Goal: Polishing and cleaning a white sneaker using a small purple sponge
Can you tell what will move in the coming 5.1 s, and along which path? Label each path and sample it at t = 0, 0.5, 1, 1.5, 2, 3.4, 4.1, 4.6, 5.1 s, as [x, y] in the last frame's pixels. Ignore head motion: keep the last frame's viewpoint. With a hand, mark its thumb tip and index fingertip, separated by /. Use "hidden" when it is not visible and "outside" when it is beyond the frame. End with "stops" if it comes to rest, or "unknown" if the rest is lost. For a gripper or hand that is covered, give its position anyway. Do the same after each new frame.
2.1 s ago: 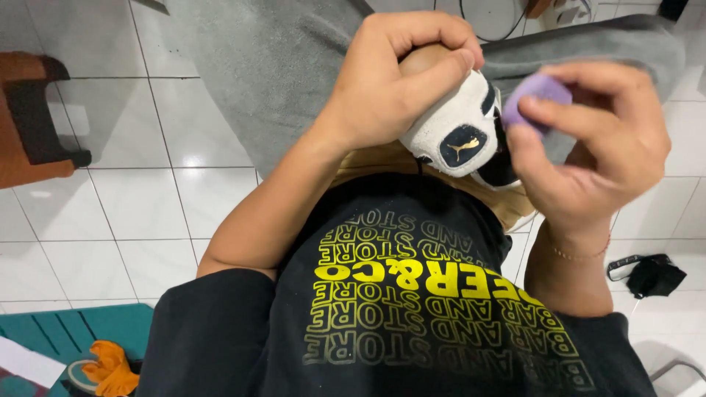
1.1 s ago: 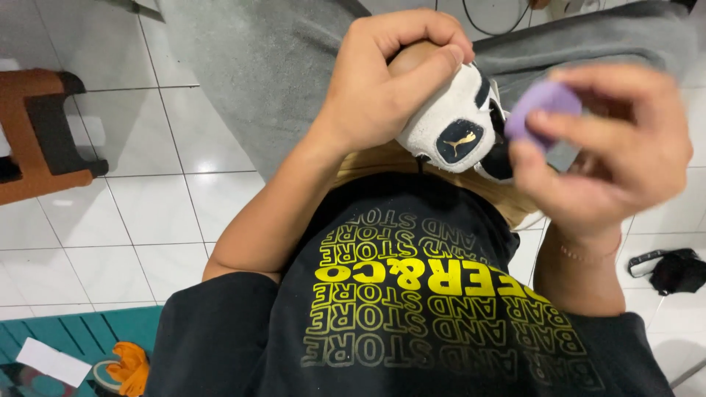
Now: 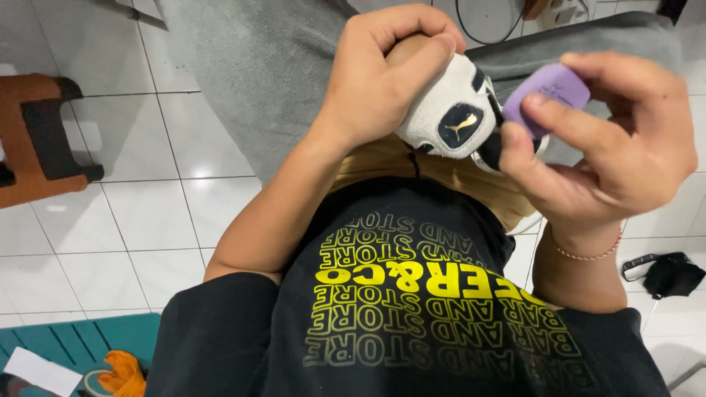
white Puma sneaker: [455, 105] [451, 103] [451, 108] [446, 108] [450, 117] [455, 108] [466, 118] [483, 115] [486, 139]
small purple sponge: [545, 99] [478, 168] [533, 96] [489, 168] [521, 101] [569, 69] [539, 72] [576, 86] [533, 164]
left hand: [447, 44]/[458, 54] [446, 47]/[460, 60] [447, 48]/[461, 61] [444, 53]/[457, 66] [450, 59]/[461, 72] [452, 49]/[463, 59] [455, 98]/[491, 44] [451, 92]/[484, 68] [472, 118]/[499, 94]
right hand: [515, 111]/[537, 105] [450, 181]/[464, 173] [506, 102]/[525, 95] [459, 189]/[478, 176] [501, 102]/[514, 101] [535, 77]/[551, 69] [565, 70]/[556, 61] [610, 87]/[603, 76] [508, 185]/[528, 168]

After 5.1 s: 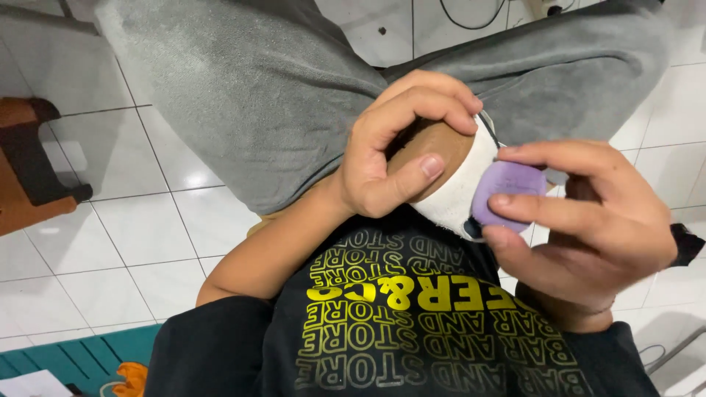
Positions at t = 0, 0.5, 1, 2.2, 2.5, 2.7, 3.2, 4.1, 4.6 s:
white Puma sneaker: [456, 179] [459, 196] [452, 198] [458, 178] [498, 160] [521, 166] [516, 154] [517, 146] [521, 160]
small purple sponge: [509, 195] [536, 130] [508, 216] [497, 202] [504, 204] [656, 145] [553, 183] [561, 164] [623, 104]
left hand: [439, 160]/[468, 129] [436, 174]/[464, 146] [443, 182]/[467, 149] [460, 163]/[478, 135] [502, 134]/[516, 112] [527, 131]/[538, 110] [533, 121]/[543, 101] [537, 113]/[547, 96] [535, 116]/[544, 95]
right hand: [485, 216]/[504, 200] [507, 127]/[527, 128] [476, 215]/[495, 217] [468, 216]/[484, 209] [469, 208]/[480, 212] [607, 145]/[635, 150] [517, 182]/[540, 190] [526, 161]/[552, 173] [583, 100]/[608, 105]

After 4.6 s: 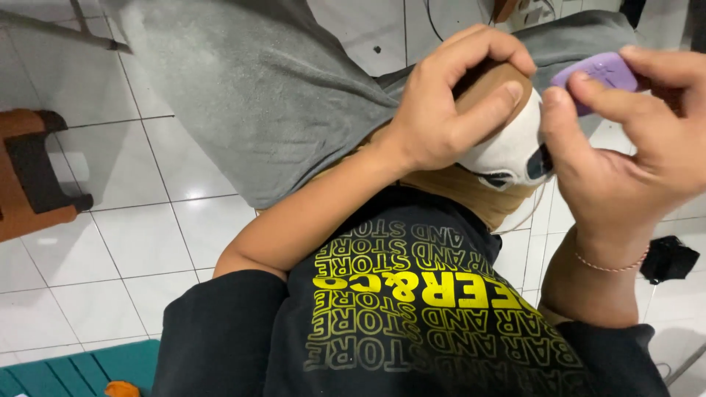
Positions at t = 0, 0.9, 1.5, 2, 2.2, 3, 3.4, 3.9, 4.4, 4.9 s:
white Puma sneaker: [505, 132] [492, 113] [500, 129] [338, 155] [174, 274] outside outside [191, 82] [200, 69] [198, 62]
small purple sponge: [593, 81] [543, 125] [591, 59] [518, 80] [462, 65] [184, 19] outside outside outside outside
left hand: [516, 89]/[522, 71] [495, 73]/[510, 62] [490, 87]/[506, 73] [296, 94]/[343, 72] [66, 224]/[185, 160] unknown
right hand: [559, 79]/[581, 82] [509, 133]/[528, 134] [566, 51]/[580, 54] [538, 66]/[543, 51] [479, 54]/[474, 33] outside outside outside outside outside

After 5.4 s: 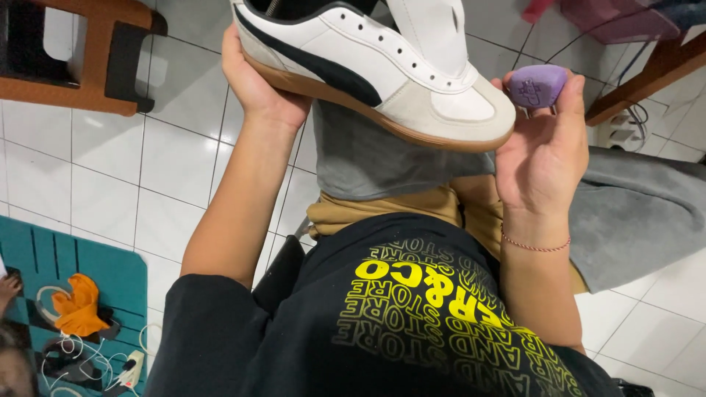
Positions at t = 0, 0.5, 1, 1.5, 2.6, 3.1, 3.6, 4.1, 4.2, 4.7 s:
white Puma sneaker: [375, 68] [348, 114] [340, 129] [341, 141] [352, 144] [353, 144] [356, 144] [374, 157] [378, 155] [414, 125]
small purple sponge: [537, 86] [516, 114] [472, 134] [472, 152] [470, 148] [469, 148] [469, 147] [503, 132] [519, 127] [626, 127]
left hand: [261, 9]/[302, 10] [269, 38]/[307, 39] [262, 33]/[305, 47] [267, 22]/[319, 51] [280, 27]/[343, 66] [282, 23]/[346, 65] [285, 26]/[348, 65] [304, 32]/[387, 80] [302, 41]/[406, 78] [490, 14]/[500, 115]
right hand: [582, 86]/[547, 76] [551, 110]/[527, 109] [496, 134]/[491, 132] [495, 150]/[489, 148] [490, 146]/[489, 147] [490, 144]/[488, 147] [490, 144]/[486, 146] [523, 136]/[523, 132] [545, 133]/[540, 127] [620, 165]/[658, 126]

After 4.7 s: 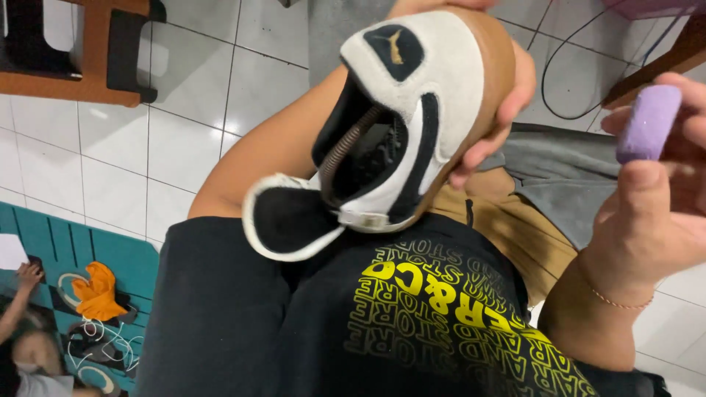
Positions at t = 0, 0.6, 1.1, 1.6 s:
white Puma sneaker: [408, 127] [402, 177] stops
small purple sponge: [649, 124] [490, 180] [491, 153] [500, 114]
left hand: outside/[504, 115] [511, 123]/[492, 189] [504, 125]/[490, 187] [504, 129]/[488, 194]
right hand: [639, 166]/[686, 122] [478, 207]/[488, 196] [474, 184]/[490, 171] [477, 133]/[500, 126]

